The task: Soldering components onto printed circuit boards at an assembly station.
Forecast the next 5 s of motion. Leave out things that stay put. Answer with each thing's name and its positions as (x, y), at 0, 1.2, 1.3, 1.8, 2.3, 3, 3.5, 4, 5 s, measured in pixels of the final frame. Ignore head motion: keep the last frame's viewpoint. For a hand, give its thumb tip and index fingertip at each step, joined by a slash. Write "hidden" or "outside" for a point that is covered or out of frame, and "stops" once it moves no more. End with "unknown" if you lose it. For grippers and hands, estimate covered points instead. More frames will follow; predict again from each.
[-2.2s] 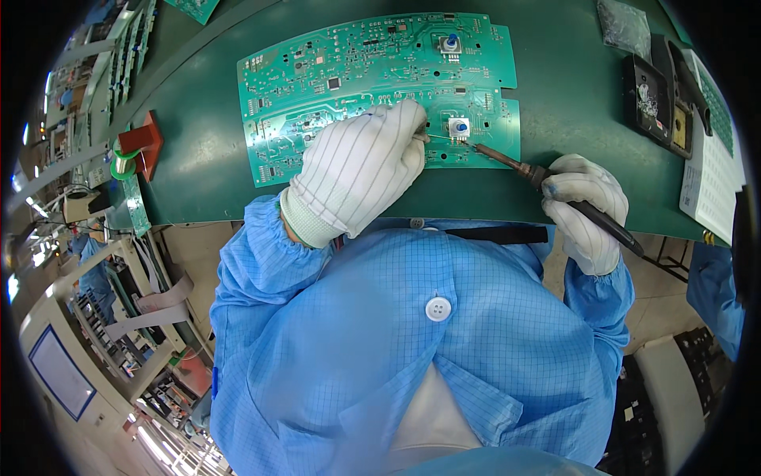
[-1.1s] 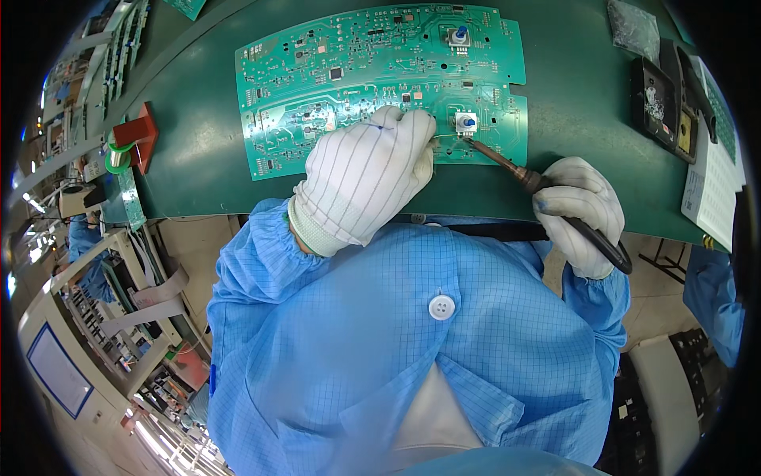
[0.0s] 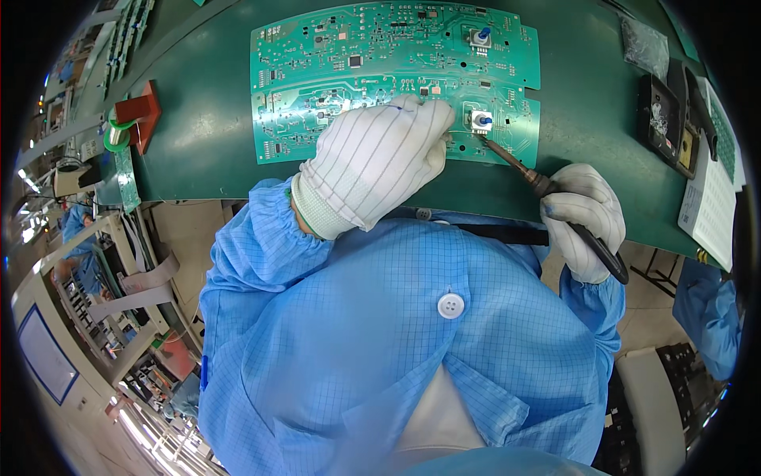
soldering iron: (552, 192) (541, 193) (540, 192) (679, 175) (643, 148) (643, 145) (644, 143) (647, 149) (708, 126)
green circuit board panel: (396, 80) (396, 80) (396, 80) (396, 80) (401, 79) (442, 99) (452, 102) (451, 105) (470, 195)
thin solder wire: (460, 132) (466, 132) (465, 132) (332, 52) (230, 21) (264, 11) (265, 12) (255, 17) hidden
left hand: (431, 132)/(427, 124) (434, 138)/(438, 125) (434, 135)/(436, 124) (295, 66)/(297, 52) (273, 49)/(261, 27) (306, 44)/(289, 43) (304, 50)/(289, 51) (296, 47)/(281, 43) (313, 222)/(266, 245)
right hand: (540, 214)/(550, 206) (532, 211)/(541, 205) (533, 210)/(542, 205) (667, 178)/(676, 172) (635, 162)/(638, 143) (636, 160)/(639, 143) (639, 159)/(648, 144) (639, 159)/(648, 143) (710, 158)/(711, 143)

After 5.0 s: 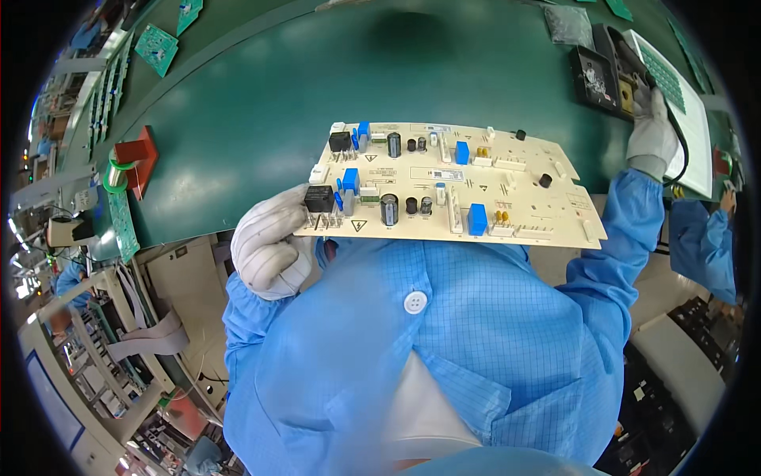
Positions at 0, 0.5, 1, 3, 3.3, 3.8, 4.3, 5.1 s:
green circuit board panel: (449, 181) (456, 189) (436, 184) outside stops
green circuit board panel: (121, 220) (121, 220) (121, 220) (121, 220) (113, 211) (126, 202) (119, 215) (184, 169)
left hand: (319, 225)/(279, 247) (331, 208)/(283, 216) (345, 135)/(330, 115) (161, 81)/(175, 76) (115, 219)/(119, 223) (138, 235)/(141, 237) (139, 239)/(132, 247) (149, 276)/(141, 260)
right hand: (653, 98)/(651, 86) (546, 167)/(555, 143) (549, 160)/(557, 138) outside unknown

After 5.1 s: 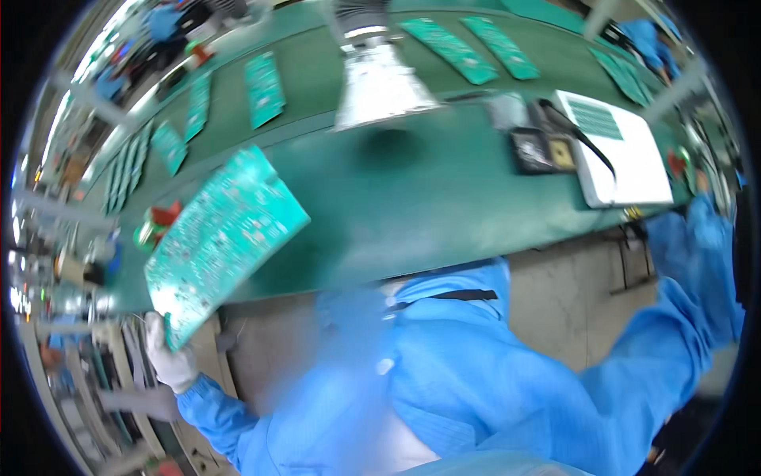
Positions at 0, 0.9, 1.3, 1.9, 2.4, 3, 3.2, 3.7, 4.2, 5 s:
soldering iron: (559, 120) (559, 120) (559, 120) (559, 120) (559, 120) (559, 120) (559, 120) (559, 120) (559, 120) (580, 133)
green circuit board panel: (222, 238) (406, 188) stops
rotary encoder with blue shaft: hidden hidden hidden (444, 174) (459, 153) (438, 163) (440, 163) (437, 160) (437, 160) (431, 178)
rotary encoder with blue shaft: hidden hidden hidden (431, 184) (422, 196) (425, 191) (421, 191) (446, 211) (444, 213) (444, 224)
left hand: (171, 324)/(167, 307) (278, 203)/(302, 228) (390, 195)/(392, 220) (451, 207)/(438, 188) (435, 202)/(412, 189) (431, 200)/(415, 189) (419, 197)/(414, 187) (442, 213)/(446, 204) (441, 216)/(445, 209) (426, 202)/(412, 189)
right hand: (668, 84)/(669, 69) (584, 128)/(588, 129) (616, 110)/(615, 107) (459, 198)/(461, 181) (459, 161)/(459, 148) (443, 168)/(440, 154) (443, 170)/(440, 155) (437, 168)/(440, 151) (437, 166)/(440, 149) (593, 145)/(594, 136)

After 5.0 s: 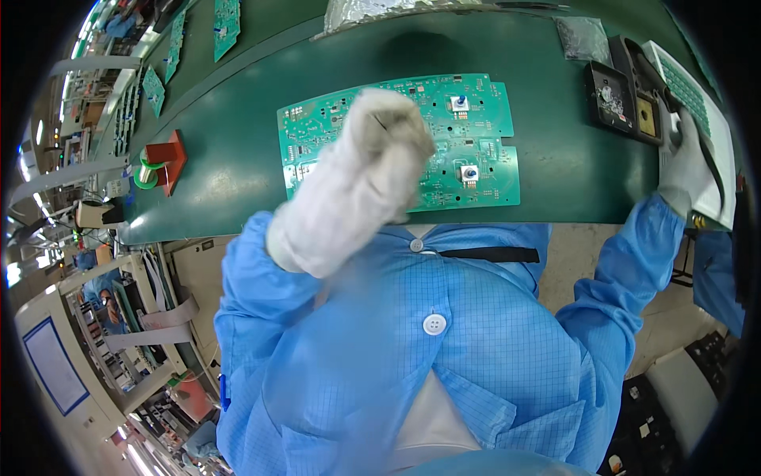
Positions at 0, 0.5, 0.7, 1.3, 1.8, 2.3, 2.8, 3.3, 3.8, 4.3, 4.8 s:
soldering iron: (668, 101) (534, 155) (527, 156) (523, 151) (524, 150) (523, 150) (523, 150) (526, 163) (459, 163) (454, 157) (453, 155)
thin solder wire: (383, 123) (447, 68) (435, 62) (464, 94) (470, 98) (464, 88) (465, 84) (460, 68) (442, 105) stops
left hand: (436, 153)/(419, 128) (431, 76)/(425, 64) (441, 68)/(427, 56) (454, 69)/(439, 59) (459, 75)/(447, 64) (454, 82)/(438, 71) (473, 103)/(421, 87) (431, 97)/(439, 72) (423, 106)/(407, 99) (421, 109)/(406, 100) (423, 112)/(416, 98)
right hand: (681, 125)/(683, 114) (526, 166)/(534, 152) (517, 176)/(518, 162) (510, 170)/(519, 156) (511, 168)/(521, 154) (514, 168)/(520, 156) (513, 167)/(518, 158) (520, 174)/(530, 166) (465, 168)/(461, 155) (458, 163)/(454, 148) (457, 162)/(455, 149)

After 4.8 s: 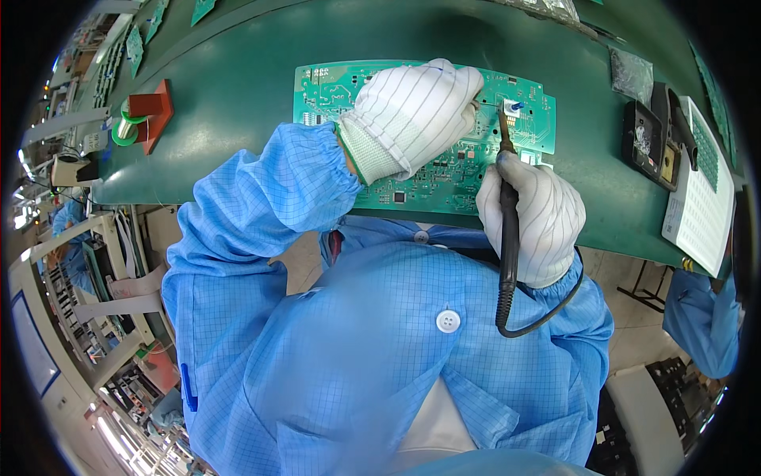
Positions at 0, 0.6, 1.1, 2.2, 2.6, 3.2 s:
soldering iron: (508, 169) (506, 170) (499, 173) (578, 162) (570, 172) (562, 169)
thin solder wire: (489, 105) (493, 103) (517, 73) (467, 112) stops
left hand: (464, 105)/(460, 88) (476, 103)/(469, 90) (531, 107)/(476, 68) (447, 110)/(433, 105) (450, 107)/(439, 101) (445, 103)/(437, 95)
right hand: (496, 170)/(503, 159) (498, 169)/(504, 158) (495, 174)/(497, 160) (574, 171)/(577, 156) (567, 189)/(572, 173) (556, 191)/(562, 174)

